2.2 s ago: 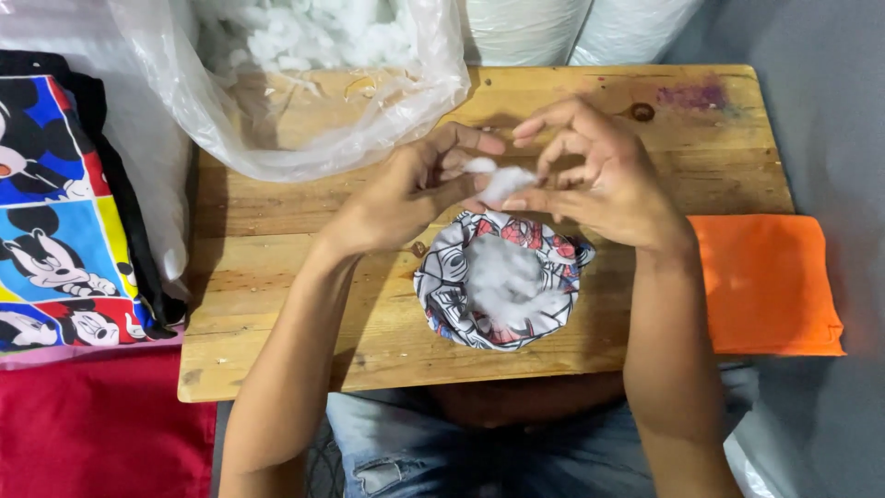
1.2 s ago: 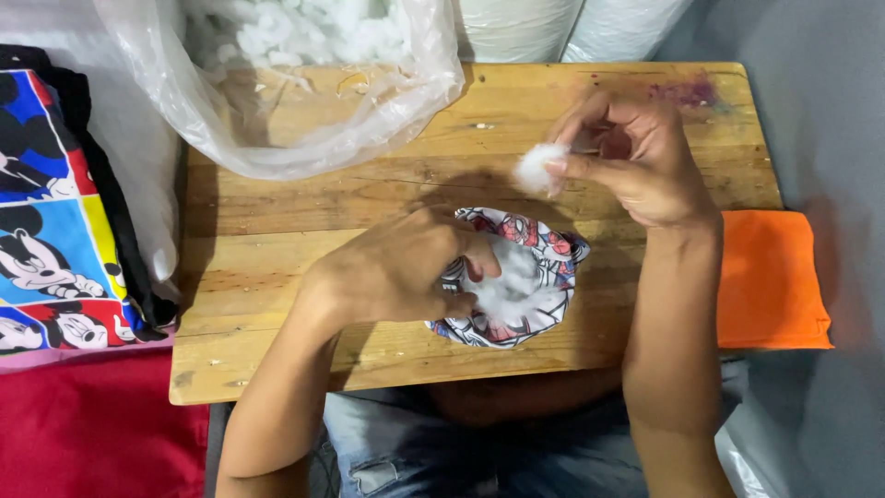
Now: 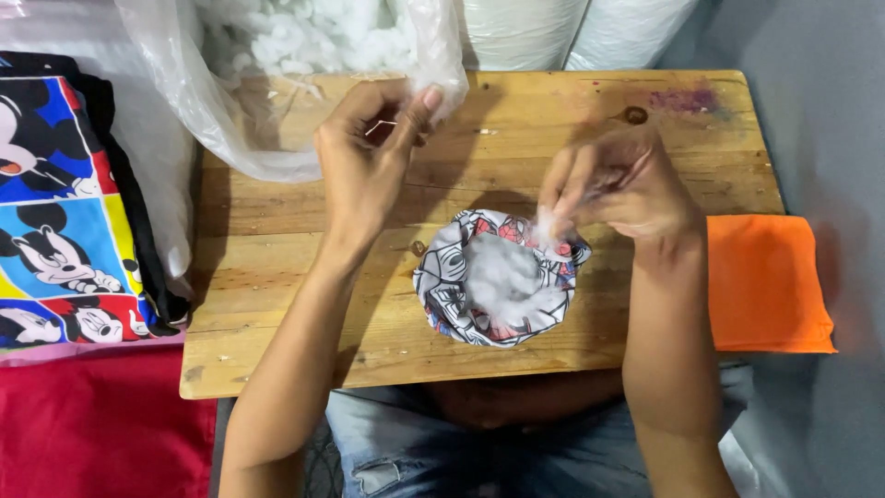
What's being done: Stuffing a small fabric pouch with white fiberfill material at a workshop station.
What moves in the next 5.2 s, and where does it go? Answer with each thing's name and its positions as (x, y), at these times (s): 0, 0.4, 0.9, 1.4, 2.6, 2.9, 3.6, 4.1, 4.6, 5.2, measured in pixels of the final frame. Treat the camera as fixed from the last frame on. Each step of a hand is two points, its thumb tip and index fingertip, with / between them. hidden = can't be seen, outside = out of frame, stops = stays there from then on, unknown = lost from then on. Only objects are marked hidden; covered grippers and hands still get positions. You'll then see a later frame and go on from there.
small white fiberfill tuft: (549, 228) (526, 217) (494, 254) hidden hidden hidden hidden hidden hidden hidden
left hand: (434, 100)/(428, 105) (496, 284)/(518, 278) (443, 167)/(441, 178) (409, 128)/(408, 133) outside outside/(242, 9) (294, 50)/(280, 24) outside (355, 64)/(318, 51) outside
right hand: (561, 228)/(567, 213) (542, 218)/(546, 205) (501, 255)/(508, 243) (494, 250)/(482, 249) (528, 121)/(531, 112) (533, 119)/(536, 114) (531, 125)/(530, 116) (534, 123)/(531, 118) (526, 129)/(523, 129) (533, 129)/(527, 121)

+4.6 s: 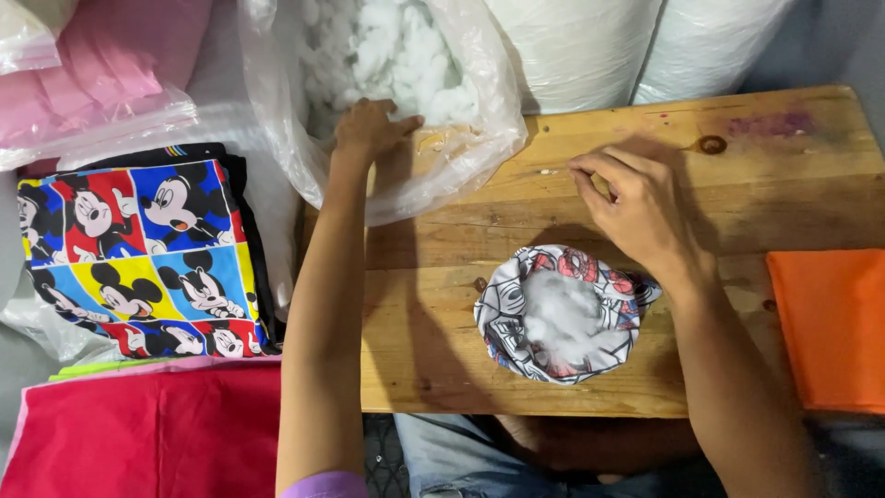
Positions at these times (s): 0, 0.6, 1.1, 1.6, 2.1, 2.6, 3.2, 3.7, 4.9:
handful of white fiberfill: hidden hidden (369, 75) (541, 182) (539, 203) (538, 210) (532, 200) (530, 200) (497, 223)
left hand: (422, 120)/(393, 112) (338, 54)/(344, 64) (359, 32)/(372, 52) (548, 170)/(541, 186) (537, 205)/(532, 173) (544, 224)/(546, 200) (522, 209)/(537, 191) (520, 209)/(524, 195) (515, 187)/(518, 184)
right hand: (571, 172)/(567, 172) (577, 171)/(571, 165) (574, 171)/(572, 164) (578, 197)/(568, 143) (575, 204)/(571, 185) (561, 204)/(556, 185) (563, 200)/(549, 166) (582, 190)/(582, 171) (561, 305)/(532, 281)

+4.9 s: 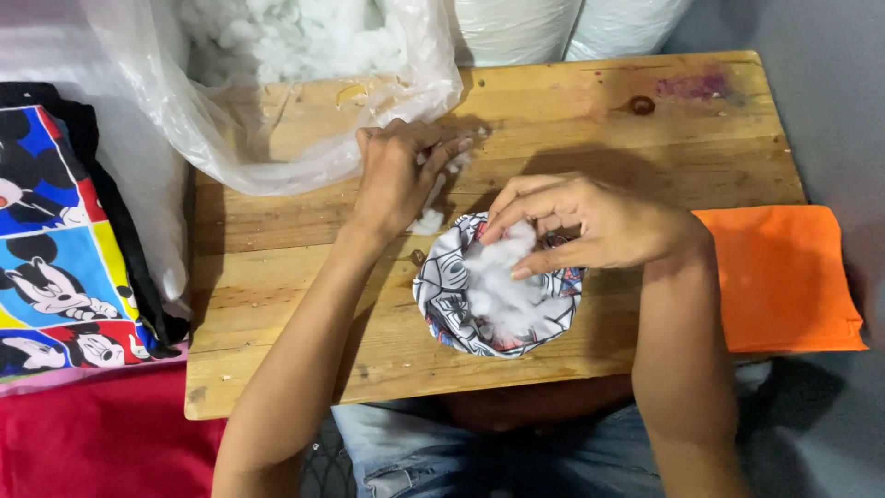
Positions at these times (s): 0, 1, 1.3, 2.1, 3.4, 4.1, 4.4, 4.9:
handful of white fiberfill: (440, 187) (442, 187) (433, 189) (430, 183) (405, 200) (416, 200) (400, 195) (400, 205)
left hand: (458, 146)/(461, 142) (483, 154)/(481, 124) (466, 136)/(468, 116) (465, 175)/(468, 154) (440, 168)/(438, 164) (448, 166)/(451, 154) (436, 195)/(437, 149) (435, 173)/(436, 170)
right hand: (517, 277)/(485, 252) (487, 173)/(489, 123) (503, 158)/(499, 140) (475, 186)/(470, 130) (488, 284)/(478, 287) (474, 198)/(468, 143) (515, 201)/(505, 190) (535, 267)/(545, 255)

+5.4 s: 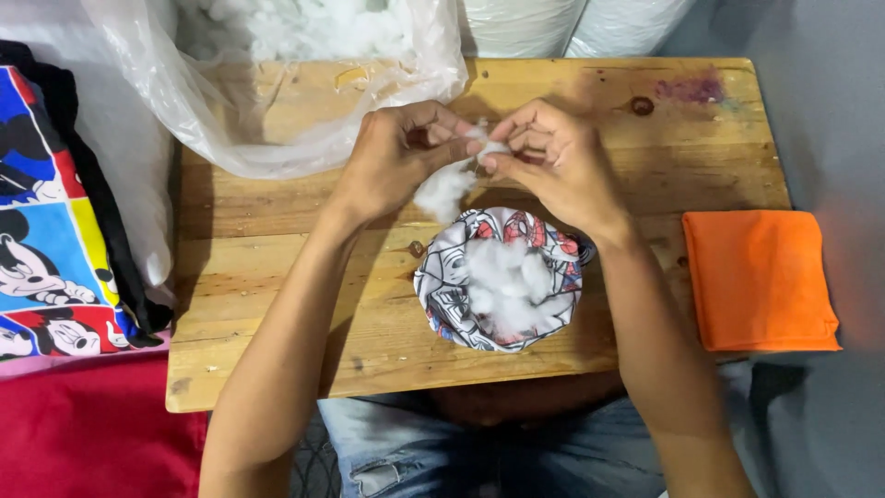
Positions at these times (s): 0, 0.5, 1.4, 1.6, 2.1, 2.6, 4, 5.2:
Spider-Man print fabric pouch: (498, 278) (498, 278) (487, 279) (486, 279) (484, 271) (493, 269) (506, 276) (520, 273)
handful of white fiberfill: (451, 183) (434, 179) (464, 164) stops
left hand: (484, 155)/(480, 137) (455, 134)/(449, 116) (476, 224)/(483, 215) (468, 225)/(468, 217) (465, 220)/(457, 215) (497, 256)/(491, 231) (533, 308)/(544, 299) (519, 261)/(469, 181)
right hand: (488, 165)/(495, 133) (518, 231)/(509, 210) (476, 284)/(481, 275) (478, 261)/(484, 256) (466, 265)/(460, 271) (527, 244)/(535, 203) (552, 222)/(547, 226) (557, 224)/(551, 208)

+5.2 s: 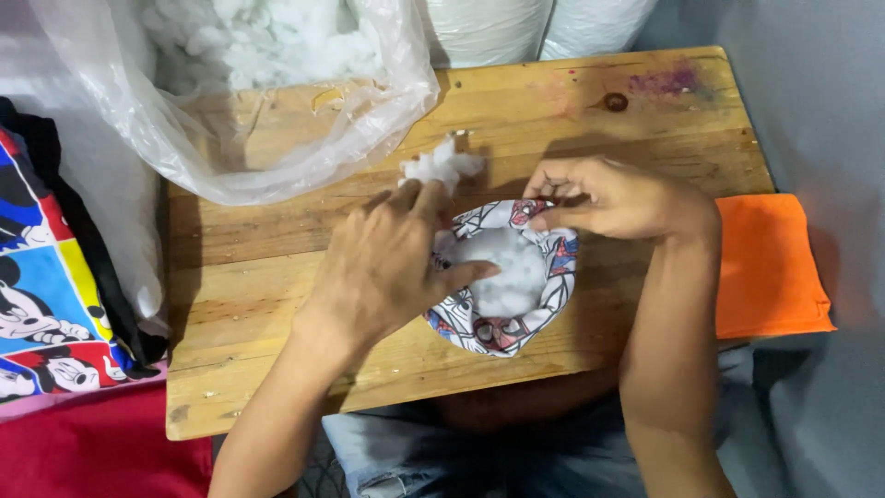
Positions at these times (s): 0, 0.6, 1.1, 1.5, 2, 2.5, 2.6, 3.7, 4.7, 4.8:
Spider-Man print fabric pouch: (501, 278) (500, 272) (488, 289) (477, 292) (470, 300) (474, 298) (474, 296) (483, 309) stops
left hand: (495, 268)/(441, 193) (441, 249)/(420, 251) (451, 242)/(450, 239) (447, 233)/(440, 248) (460, 286)/(452, 230) (473, 357)/(457, 334) (469, 350)/(436, 333) (468, 347)/(459, 332) (444, 384)/(459, 362) (438, 372)/(451, 360)
right hand: (533, 228)/(527, 211) (539, 261)/(549, 236) (475, 305)/(462, 296) (494, 322)/(461, 274) (495, 346)/(479, 312) (484, 352)/(487, 330) (491, 346)/(511, 332) (511, 344)/(514, 326) (540, 357)/(514, 333) (548, 350)/(526, 330)

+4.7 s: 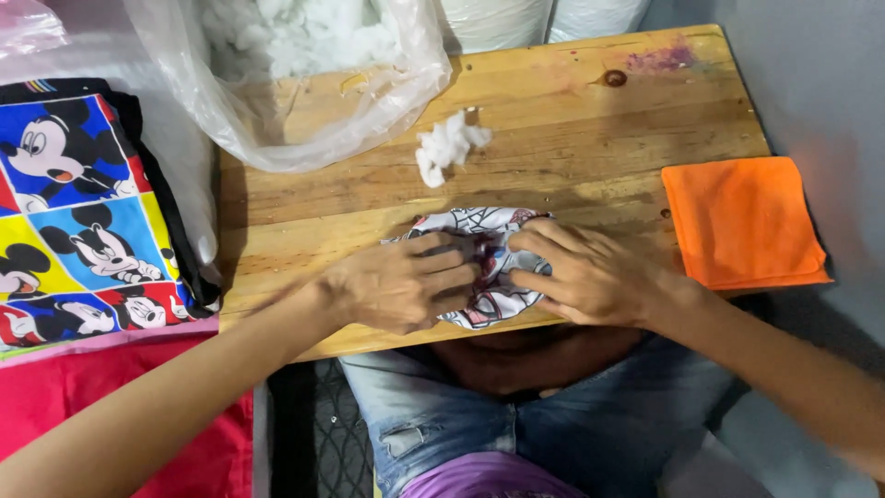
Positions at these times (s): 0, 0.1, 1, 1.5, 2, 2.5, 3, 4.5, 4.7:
handful of white fiberfill: (448, 145) (448, 145) (448, 145) (448, 145) (448, 145) (448, 145) (447, 143) (428, 127) (421, 132)
left hand: (452, 316)/(464, 295) (446, 302)/(457, 292) (475, 323)/(466, 288) (459, 295)/(446, 271) (460, 284)/(454, 253) (447, 239)/(444, 220) (458, 177)/(447, 120) (465, 129)/(457, 100) (449, 116)/(443, 114)
right hand: (539, 298)/(513, 272) (546, 292)/(524, 270) (550, 289)/(517, 273) (544, 283)/(515, 256) (522, 287)/(519, 261) (488, 252)/(481, 225) (463, 153)/(446, 130) (458, 131)/(459, 113) (458, 131)/(458, 114)

